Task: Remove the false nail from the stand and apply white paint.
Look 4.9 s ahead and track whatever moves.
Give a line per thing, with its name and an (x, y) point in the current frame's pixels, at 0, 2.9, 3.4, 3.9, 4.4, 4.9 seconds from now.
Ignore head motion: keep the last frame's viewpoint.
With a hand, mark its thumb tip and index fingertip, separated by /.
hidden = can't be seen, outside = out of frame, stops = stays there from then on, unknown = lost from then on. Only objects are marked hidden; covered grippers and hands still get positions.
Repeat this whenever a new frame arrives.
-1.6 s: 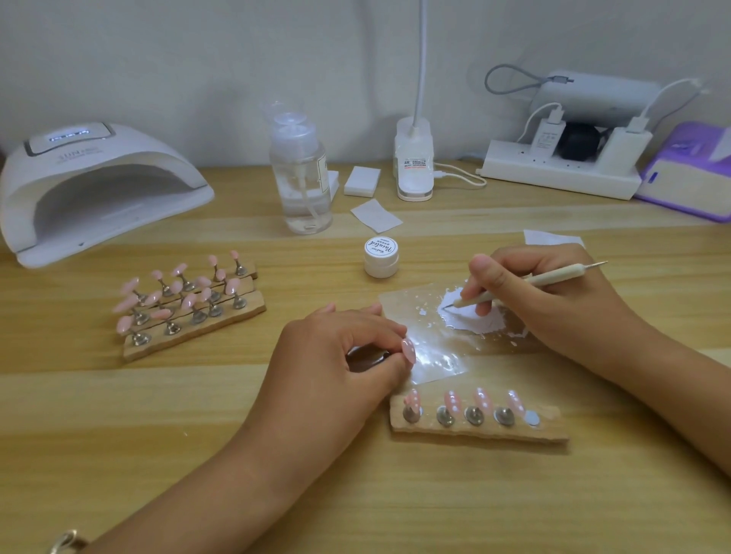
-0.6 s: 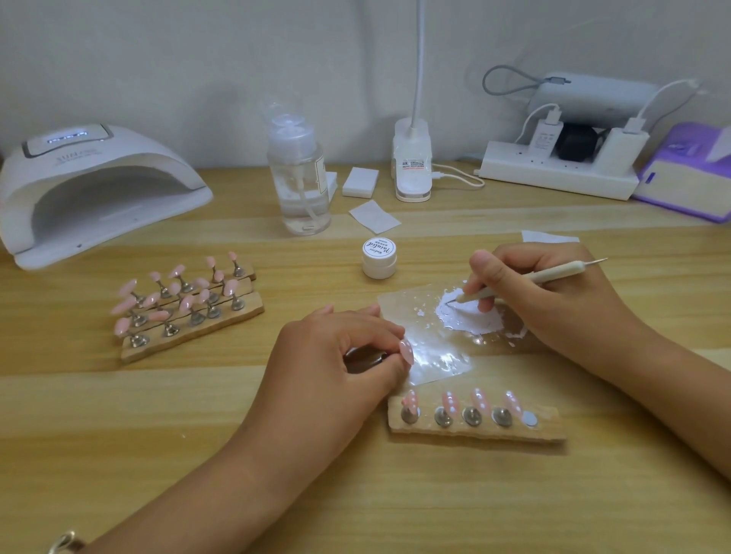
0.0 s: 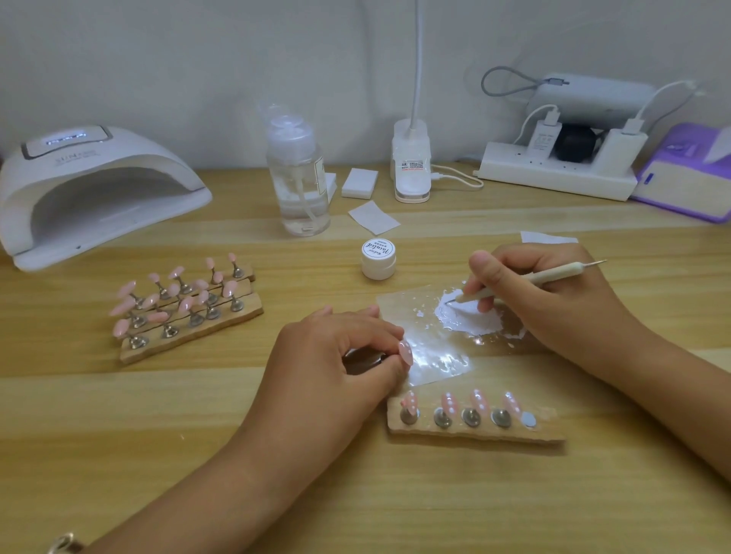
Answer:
white dotting tool: (525, 281) hidden (585, 302) (585, 305) (584, 305) (609, 258)
pink false nail on metal peg: (404, 353) hidden (421, 342) (421, 342) (422, 342) (419, 336)

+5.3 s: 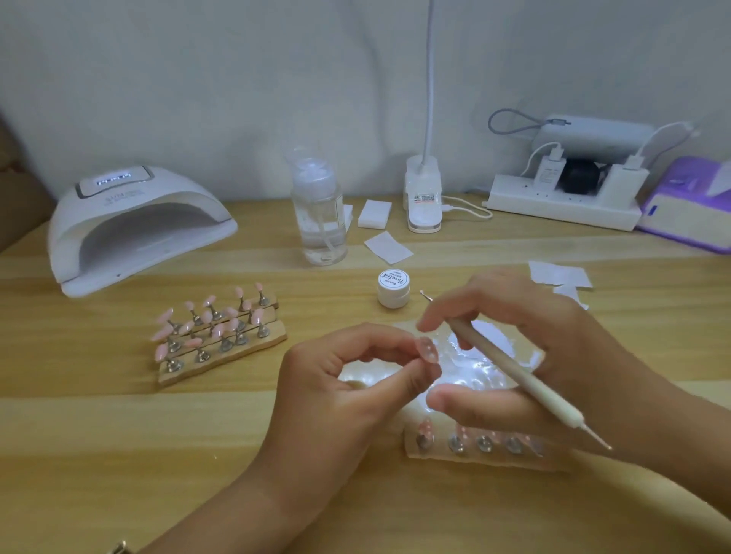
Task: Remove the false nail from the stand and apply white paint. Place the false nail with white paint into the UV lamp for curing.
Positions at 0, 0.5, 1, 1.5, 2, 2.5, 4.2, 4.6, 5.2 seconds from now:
white dotting tool: (516, 371) (514, 391) (694, 445) (641, 465) (638, 468) (617, 360) (543, 347) stops
pink false nail on metal peg: (427, 350) (433, 366) (592, 404) (564, 432) (562, 436) (563, 438) (563, 420) outside outside
wooden strip with dotted false nails: (485, 448) (485, 448) (485, 448) (485, 448) (485, 448) (485, 448) (494, 445) outside outside
left hand: (440, 369)/(436, 359) (448, 375)/(441, 365) (451, 381)/(454, 344) (474, 399)/(456, 346) (465, 392)/(457, 349) (485, 457)/(465, 394) (426, 461)/(434, 472) outside/(730, 390) outside
right hand: (429, 396)/(419, 336) (434, 397)/(431, 364) (591, 418)/(582, 385) (561, 449)/(571, 426) (560, 465)/(562, 427) (577, 338)/(568, 320) (639, 300)/(632, 295) outside outside

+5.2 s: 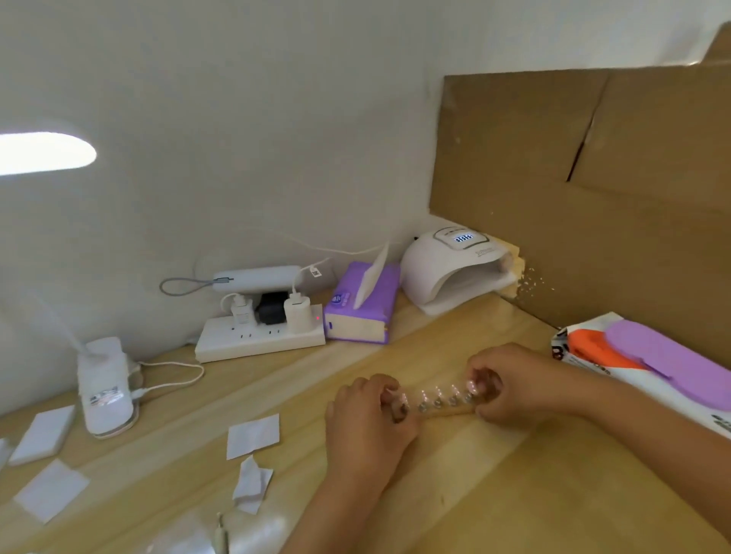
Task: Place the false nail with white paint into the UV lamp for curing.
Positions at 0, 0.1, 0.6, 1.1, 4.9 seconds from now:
pink false nail on metal peg: (472, 388) (483, 375) hidden hidden hidden
wooden strip with dotted false nails: (440, 406) (450, 387) (483, 292) (463, 294) hidden
left hand: (413, 404)/(402, 376) (413, 401)/(388, 360) (420, 404)/(395, 368) (427, 435)/(398, 398) unknown
right hand: (480, 408)/(472, 397) (487, 394)/(487, 387) (489, 308)/(501, 304) (466, 291)/(470, 287) outside

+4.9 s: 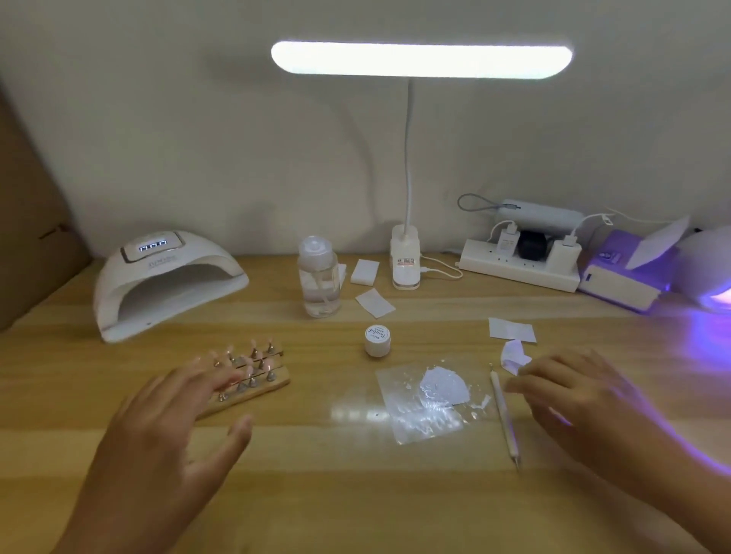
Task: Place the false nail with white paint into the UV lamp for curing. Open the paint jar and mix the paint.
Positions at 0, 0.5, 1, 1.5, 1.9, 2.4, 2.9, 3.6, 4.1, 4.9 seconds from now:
white dotting tool: (505, 416) (502, 418) (537, 329) (451, 344) (461, 347) (467, 322) (546, 322) (499, 389) (505, 383) (502, 390)
small white paint jar: (378, 345) (378, 345) (382, 343) (402, 365) (407, 377) (404, 353) (422, 350) (436, 358) (436, 358) (439, 364)
white jar lid with label: (377, 334) (377, 334) (381, 334) (410, 356) (419, 364) (458, 324) stops
left hand: (254, 412)/(251, 369) (339, 380)/(339, 348) (391, 353)/(388, 332) (422, 380)/(410, 356) (417, 396)/(426, 364) (397, 371)/(411, 334) (410, 360)/(434, 333) (424, 368)/(448, 342) (423, 369)/(447, 342) (410, 358)/(443, 353)
right hand: (537, 396)/(515, 386) (515, 385)/(504, 380) (508, 311)/(497, 313) (398, 374)/(420, 331) (418, 382)/(427, 338) (451, 335)/(460, 311) (523, 312)/(502, 329) (481, 385)/(465, 375) (490, 382)/(475, 372) (485, 388)/(473, 382)

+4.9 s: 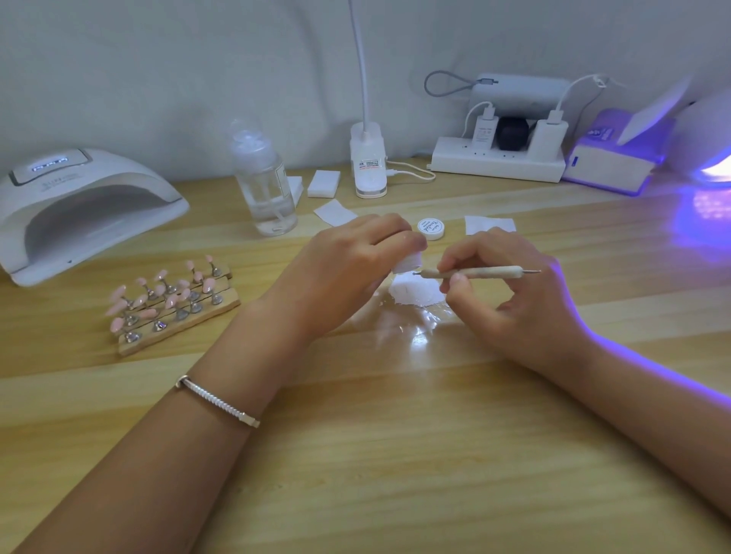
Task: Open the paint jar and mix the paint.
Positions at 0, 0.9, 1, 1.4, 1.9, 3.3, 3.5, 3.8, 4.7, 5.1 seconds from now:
white dotting tool: (476, 272) (459, 279) (462, 280) (464, 277) (463, 276) (464, 273) (461, 278) (462, 281) (462, 278) (468, 276)
small white paint jar: (407, 260) (407, 261) (407, 261) (406, 260) (408, 259) (403, 254) (404, 256) (404, 253) (404, 251) (405, 240)
left hand: (374, 260)/(410, 248) (384, 265)/(410, 248) (382, 267)/(410, 249) (384, 268)/(409, 246) (383, 270)/(411, 244) (390, 264)/(410, 234) (383, 270)/(409, 238) (380, 270)/(407, 236) (383, 265)/(409, 232) (384, 254)/(409, 221)
right hand: (457, 273)/(444, 271) (442, 280)/(433, 274) (446, 281)/(436, 277) (447, 279)/(437, 275) (450, 275)/(437, 275) (452, 274)/(435, 268) (445, 281)/(429, 275) (451, 286)/(436, 285) (451, 280)/(437, 276) (458, 277)/(441, 271)

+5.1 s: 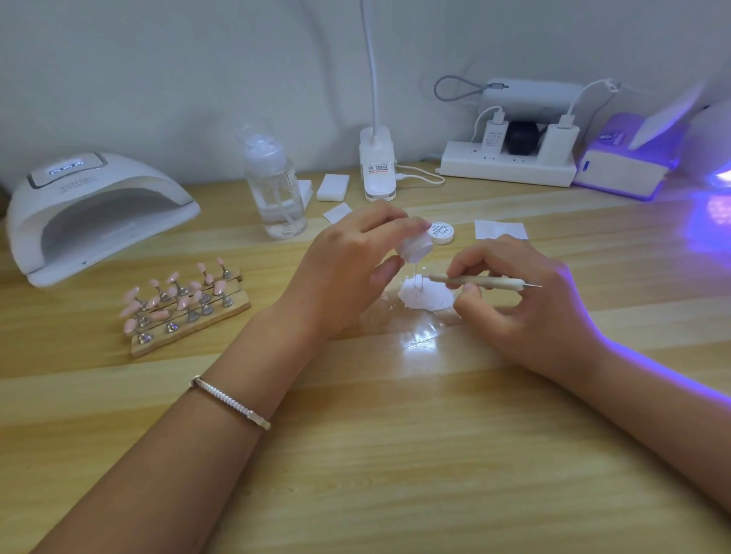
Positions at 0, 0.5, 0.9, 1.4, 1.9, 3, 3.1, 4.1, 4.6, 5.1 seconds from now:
white dotting tool: (480, 281) (484, 279) (491, 271) (477, 280) (482, 273) (487, 267) (486, 265) (486, 266) (477, 274) (484, 266)
small white paint jar: (416, 244) (424, 231) (406, 244) (374, 246) (360, 255) stops
white jar lid with label: (441, 232) (441, 232) (441, 232) (441, 232) (441, 232) (335, 209) (345, 222) (360, 241) (361, 242) (345, 232)
left hand: (394, 258)/(420, 225) (406, 238)/(426, 200) (405, 262)/(406, 221) (381, 249)/(379, 242) (376, 259)/(360, 230) (345, 214)/(338, 199) (351, 229)/(347, 210) (362, 247)/(370, 225) (359, 244)/(365, 234) (210, 294)/(212, 291)

